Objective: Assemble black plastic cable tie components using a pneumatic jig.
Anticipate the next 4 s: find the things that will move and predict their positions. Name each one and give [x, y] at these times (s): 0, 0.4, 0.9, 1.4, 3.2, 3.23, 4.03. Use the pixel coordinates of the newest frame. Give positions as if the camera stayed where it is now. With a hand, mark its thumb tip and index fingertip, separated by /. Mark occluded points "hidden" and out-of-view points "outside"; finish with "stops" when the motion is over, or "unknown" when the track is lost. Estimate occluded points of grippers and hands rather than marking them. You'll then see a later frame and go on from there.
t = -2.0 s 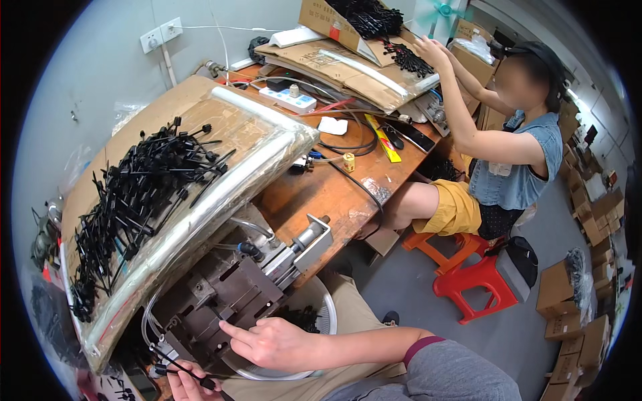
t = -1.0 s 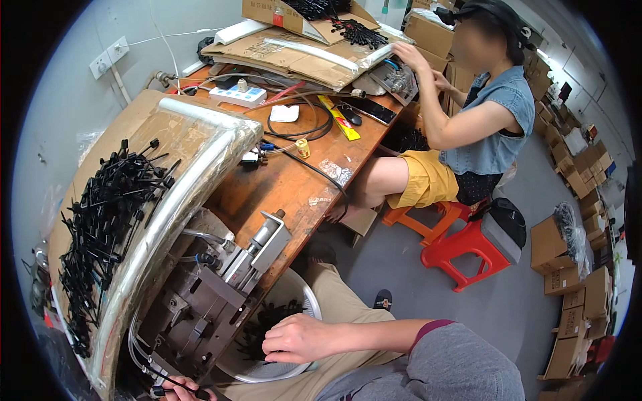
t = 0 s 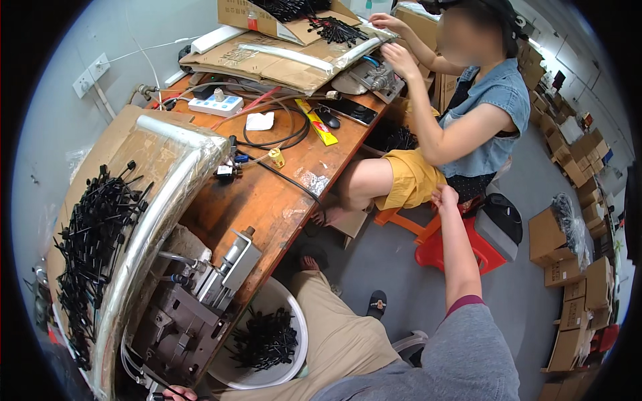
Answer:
black cable tie: [175, 392] [164, 393] [166, 396] [183, 398] [204, 397] [204, 398] [185, 364]
black cable tie: hidden hidden hidden hidden [187, 330] [187, 330] [176, 353]
left hand: [172, 392]/[174, 387] [163, 398]/[171, 394] [165, 398]/[169, 393] [170, 399]/[178, 393] outside/[198, 400] outside [222, 386]/[200, 380]
right hand: [436, 183]/[439, 182] [443, 172]/[450, 169] [438, 172]/[439, 170] [412, 187]/[412, 188] [230, 354]/[212, 351] [230, 354]/[212, 351] [193, 354]/[186, 345]

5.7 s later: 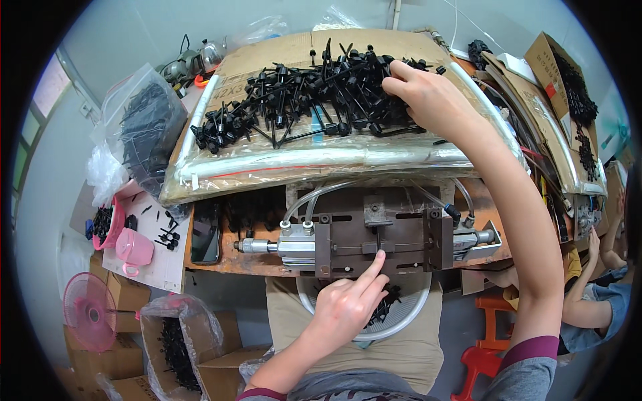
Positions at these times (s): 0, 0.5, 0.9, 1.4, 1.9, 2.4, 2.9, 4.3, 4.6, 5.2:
bunch of black cable ties: hidden [405, 110] [440, 101] [463, 81] [444, 232] [470, 258] [452, 290] [450, 288] [425, 290] [388, 263]
black cable tie: hidden hidden hidden hidden [398, 268] [380, 246] [379, 240] hidden hidden hidden
black cable tie: hidden hidden hidden hidden hidden hidden hidden [380, 241] [380, 241] [375, 292]
left hand: [381, 296]/[381, 284] outside outside outside [379, 306]/[375, 256] [381, 298]/[381, 282] [380, 288]/[380, 275] [380, 289]/[381, 274] [380, 289]/[382, 275] [379, 337]/[379, 315]
right hand: [412, 97]/[397, 88] [419, 110]/[410, 101] [425, 99]/[426, 89] [448, 77]/[444, 72] [437, 229]/[429, 221] [452, 261]/[460, 251] [435, 280]/[442, 268] [418, 313]/[450, 273] [411, 306]/[422, 292] [388, 299]/[392, 286]

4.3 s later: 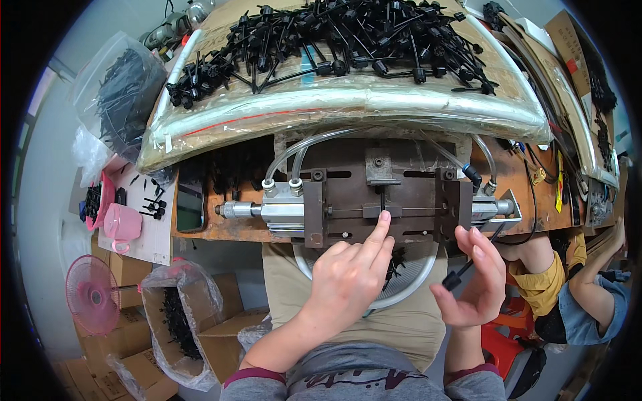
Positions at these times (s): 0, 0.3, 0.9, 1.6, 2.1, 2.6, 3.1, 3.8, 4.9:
bunch of black cable ties: [465, 268] [435, 265] [393, 230] [382, 201] hidden hidden hidden hidden hidden
black cable tie: [383, 203] [383, 203] [377, 262] hidden hidden hidden hidden hidden hidden
black cable tie: hidden hidden hidden hidden hidden hidden [396, 37] [480, 24] [468, 203]
left hand: [382, 260]/[383, 242] [382, 260]/[385, 243] [379, 315]/[380, 291] [386, 317]/[383, 307] [377, 316]/[375, 311] [374, 314]/[372, 311] [376, 313]/[374, 309] [384, 288]/[389, 278] [380, 260]/[382, 245]
right hand: [425, 294]/[467, 251] [417, 282]/[432, 269] [392, 272]/[396, 258] [390, 259]/[393, 242] [430, 42]/[405, 24] [411, 57]/[382, 35] [395, 39]/[393, 24] [501, 35]/[495, 26] [468, 249]/[476, 210]

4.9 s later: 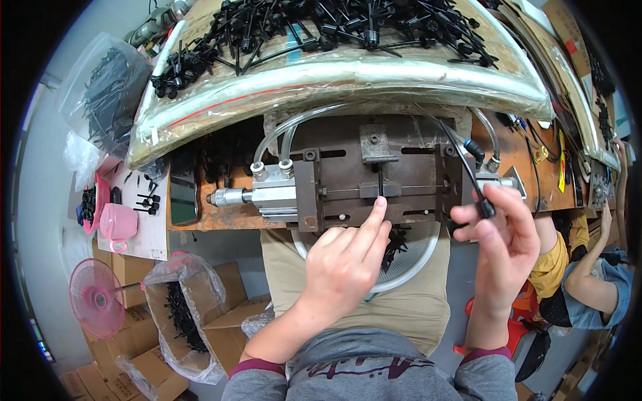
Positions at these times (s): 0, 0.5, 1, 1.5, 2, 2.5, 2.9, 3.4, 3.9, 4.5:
black cable tie: [471, 180] [417, 219] [398, 201] [382, 182] hidden hidden hidden hidden hidden hidden
black cable tie: [381, 187] [381, 182] [377, 230] hidden hidden hidden hidden hidden hidden hidden
bunch of black cable ties: hidden hidden hidden hidden [377, 3] [372, 1] outside outside outside [487, 77]
left hand: [380, 243]/[382, 227] [383, 242]/[384, 225] [382, 284]/[381, 265] [393, 315]/[389, 291] [387, 314]/[381, 300] [383, 312]/[377, 301] [385, 312]/[379, 301] [382, 310]/[379, 296] [382, 309]/[385, 292] [355, 264]/[332, 207]
right hand: [473, 229]/[480, 188] [414, 261]/[415, 245] [402, 253]/[401, 235] [388, 242]/[386, 228] [400, 23]/[399, 23] [373, 6]/outside outside outside outside [490, 66]/[466, 63]

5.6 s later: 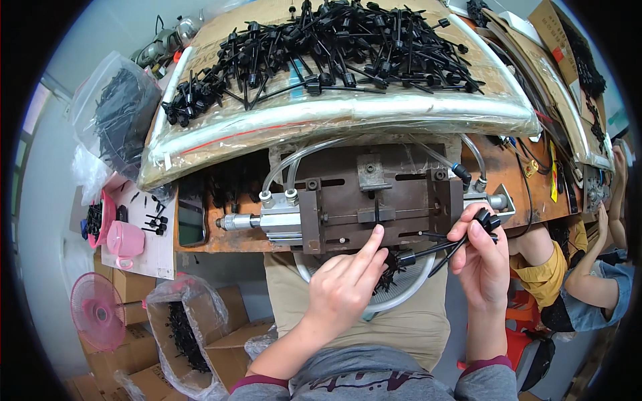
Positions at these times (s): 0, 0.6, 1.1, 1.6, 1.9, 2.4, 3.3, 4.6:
bunch of black cable ties: [463, 239] [463, 246] [481, 231] [471, 260] [471, 272] [427, 284] [442, 284] [440, 269]
black cable tie: [421, 253] [418, 261] [383, 265] [376, 210] [377, 207] [376, 224] hidden hidden
black cable tie: hidden hidden hidden hidden [459, 268] [417, 272] [377, 209] hidden
black cable tie: hidden hidden hidden hidden hidden hidden [433, 287] [377, 208]
left hand: [377, 271]/[378, 256] [375, 267]/[383, 246] [385, 303]/[387, 280] [379, 262]/[379, 247] [381, 261]/[379, 246] [410, 314]/[411, 285] [381, 262]/[380, 248] [380, 262]/[381, 245]
right hand: [476, 222]/[466, 212] [470, 233]/[463, 223] [483, 224]/[477, 211] [443, 263]/[463, 255] [440, 268]/[460, 267] [412, 292]/[415, 280] [423, 279]/[435, 273] [399, 297]/[427, 268]

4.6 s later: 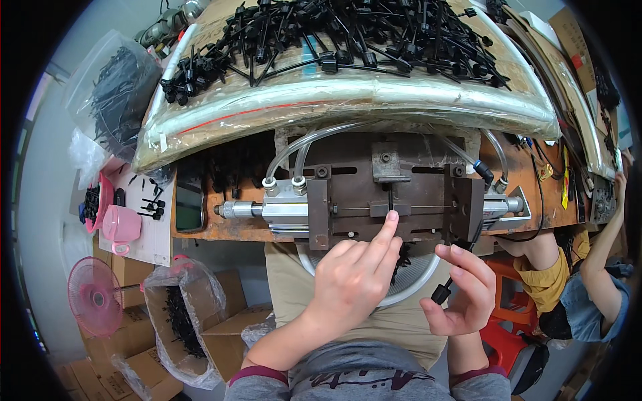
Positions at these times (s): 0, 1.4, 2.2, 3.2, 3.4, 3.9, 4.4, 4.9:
bunch of black cable ties: [454, 273] [390, 199] [391, 278] hidden hidden hidden hidden hidden
black cable tie: hidden hidden hidden hidden hidden hidden [367, 46] [399, 93]
left hand: [389, 259]/[392, 242] [389, 310]/[384, 304] [384, 294]/[387, 272] unknown
right hand: [409, 299]/[442, 272] [390, 256]/[393, 247] [381, 320]/[394, 301] [377, 325]/[376, 308] [377, 320]/[379, 307] [369, 330]/[367, 322] [407, 294]/[409, 283] [431, 81]/[433, 65]

